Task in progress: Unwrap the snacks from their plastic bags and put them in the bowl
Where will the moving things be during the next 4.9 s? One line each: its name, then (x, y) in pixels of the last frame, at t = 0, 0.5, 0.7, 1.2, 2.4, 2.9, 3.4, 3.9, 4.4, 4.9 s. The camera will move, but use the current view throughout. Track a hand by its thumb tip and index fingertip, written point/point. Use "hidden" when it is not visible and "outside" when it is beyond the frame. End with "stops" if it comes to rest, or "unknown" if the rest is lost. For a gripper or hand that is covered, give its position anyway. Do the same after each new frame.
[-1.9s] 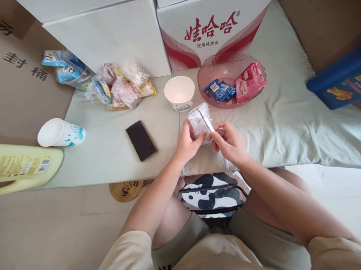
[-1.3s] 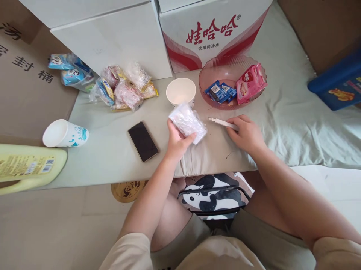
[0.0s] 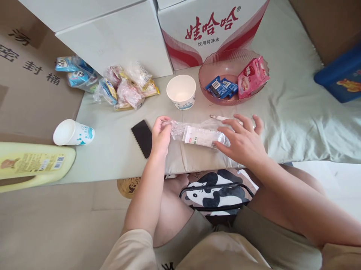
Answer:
white snack packet: (202, 137) (204, 138) (199, 138) (198, 140) (291, 19) (223, 97) (227, 96) stops
clear plastic wrap: (195, 133) (199, 143) (198, 143) (193, 147) (197, 128) (196, 135) (197, 136) (201, 145) (200, 144) (217, 142)
left hand: (171, 126)/(169, 120) (171, 122)/(170, 125) (179, 127)/(174, 124) (182, 145)/(175, 142) (169, 136)/(165, 123) (168, 137)/(164, 124) (171, 136)/(166, 124) (176, 127)/(173, 121) (162, 121)/(161, 119) (182, 146)/(179, 147)
right hand: (217, 139)/(217, 136) (210, 156)/(208, 162) (211, 140)/(204, 136) (203, 148)/(199, 131) (257, 65)/(266, 53) (226, 98)/(227, 96) (216, 163)/(213, 152) (233, 168)/(233, 173) (232, 167)/(233, 170) (254, 133)/(257, 135)

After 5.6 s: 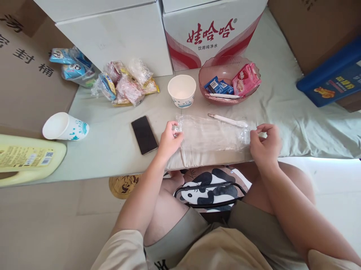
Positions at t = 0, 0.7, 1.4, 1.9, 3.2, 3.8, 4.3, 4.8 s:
clear plastic wrap: (214, 137) (211, 140) (211, 153) (216, 128) (207, 128) (203, 133) (208, 127) (205, 131)
left hand: (183, 135)/(178, 127) (181, 133)/(179, 123) (192, 138)/(194, 126) (212, 129)/(211, 130) (192, 132)/(194, 129) (194, 132)/(186, 115) (201, 130)/(202, 124) (193, 128)/(189, 127)
right hand: (251, 131)/(254, 130) (243, 140)/(236, 134) (205, 145)/(199, 129) (221, 120)/(221, 119) (230, 114)/(221, 116) (211, 131)/(209, 120) (214, 120)/(213, 125) unknown

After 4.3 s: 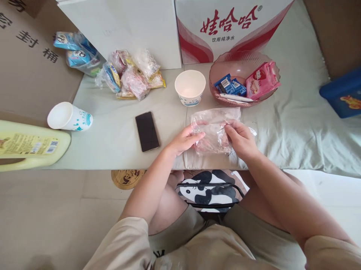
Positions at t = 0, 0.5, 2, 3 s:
clear plastic wrap: (214, 130) (211, 135) (188, 112) hidden
left hand: (207, 133)/(208, 126) (198, 131)/(194, 129) (191, 116)/(182, 114) (200, 86)/(201, 83)

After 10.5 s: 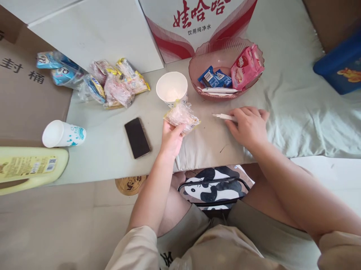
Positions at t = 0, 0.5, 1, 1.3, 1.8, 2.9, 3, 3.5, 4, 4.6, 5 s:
white utility knife: (227, 117) (207, 123) (218, 121) (232, 114) (231, 118) stops
yellow snack packet: (180, 117) (195, 118) (179, 118) (199, 126) (200, 131) (201, 133) (198, 131) (197, 138) (203, 131) (228, 56) (228, 56)
clear plastic wrap: (182, 117) (197, 119) (181, 118) (199, 126) (193, 129) (200, 134) (197, 132) (194, 146) (195, 154) (200, 144) (199, 149)
left hand: (187, 124)/(177, 114) (204, 128)/(190, 114) (188, 126)/(169, 111) (197, 131)/(187, 120) (184, 127)/(180, 119) (174, 138)/(175, 140) (175, 145)/(174, 149) (176, 143)/(172, 133) (179, 126)/(175, 132) (179, 127)/(174, 131) (180, 150)/(171, 150)
right hand: (225, 122)/(226, 120) (209, 129)/(206, 137) (220, 124)/(216, 126) (233, 117)/(231, 111) (215, 131)/(208, 125) (230, 126)/(227, 127) (228, 134)/(226, 134) (220, 139)/(215, 124) (210, 139)/(201, 128) (232, 109)/(231, 97) (218, 128)/(220, 107)

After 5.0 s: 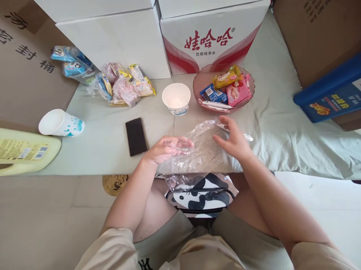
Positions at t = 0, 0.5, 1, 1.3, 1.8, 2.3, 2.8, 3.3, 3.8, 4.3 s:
clear plastic wrap: (195, 152) (191, 145) (190, 141) (193, 142) (195, 146) (197, 148) (199, 141) (198, 134) (199, 139) (202, 165)
left hand: (178, 151)/(169, 151) (171, 131)/(167, 125) (159, 132)/(148, 116) (165, 136)/(158, 121) (162, 136)/(163, 131) (163, 136)/(161, 130) (157, 133)/(156, 138) (170, 126)/(166, 117) (173, 129)/(168, 115) (186, 147)/(191, 127)
right hand: (213, 136)/(217, 118) (219, 125)/(222, 130) (225, 125)/(223, 122) (230, 125)/(235, 110) (231, 135)/(231, 124) (230, 138)/(227, 135) (242, 133)/(238, 136) (224, 128)/(230, 119) (227, 136)/(226, 127) (200, 155)/(198, 145)

